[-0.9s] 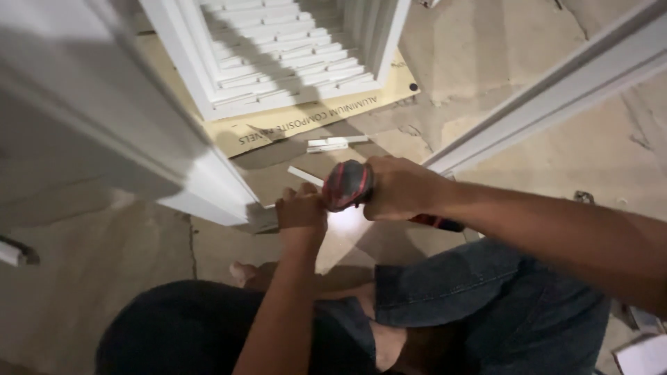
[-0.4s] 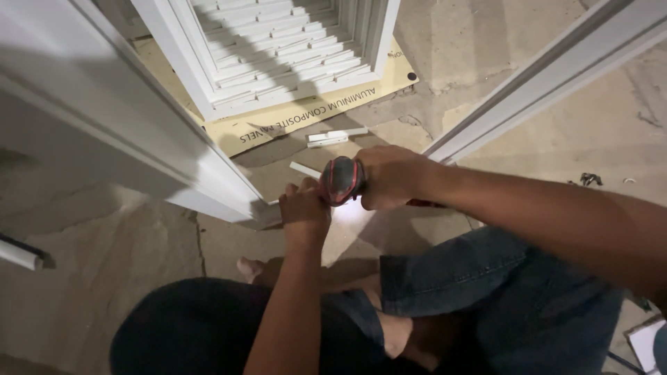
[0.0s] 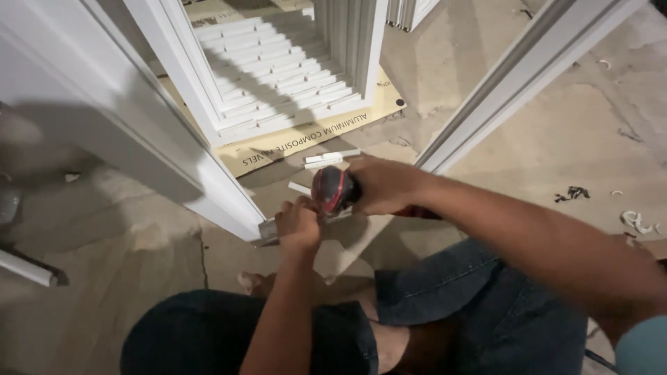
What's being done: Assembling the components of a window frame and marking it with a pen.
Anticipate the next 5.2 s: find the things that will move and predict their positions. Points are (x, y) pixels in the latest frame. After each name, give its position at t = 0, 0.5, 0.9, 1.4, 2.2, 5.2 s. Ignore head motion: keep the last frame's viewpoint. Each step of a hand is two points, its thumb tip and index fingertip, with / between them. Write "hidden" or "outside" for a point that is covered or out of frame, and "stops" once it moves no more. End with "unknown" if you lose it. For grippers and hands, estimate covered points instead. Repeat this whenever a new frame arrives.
red and black cordless drill: (340, 192) (516, 187) (498, 163) (480, 162) (477, 166) (477, 166)
white window frame: (485, 112) (473, 122) (466, 115) (454, 117) (462, 118) (456, 252)
left hand: (318, 214)/(318, 213) (322, 222)/(317, 213) (323, 226)/(316, 215) (322, 229)/(315, 217) (315, 259)/(312, 241) outside/(317, 354)
right hand: (359, 213)/(348, 191) (504, 218)/(510, 191) (490, 161)/(497, 144) (477, 161)/(490, 138) (460, 191)/(465, 168) (598, 337)/(598, 328)

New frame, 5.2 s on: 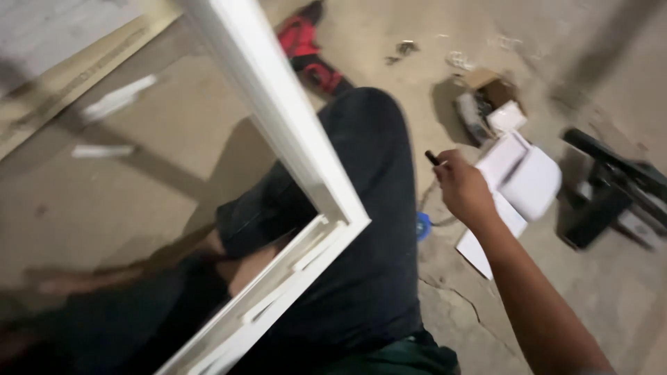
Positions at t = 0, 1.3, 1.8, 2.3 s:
black pen: (436, 161) (353, 217) (357, 226) (357, 245)
right hand: (439, 177)/(438, 168) (329, 218)/(332, 227) (326, 236)/(325, 228) (324, 243)/(327, 239)

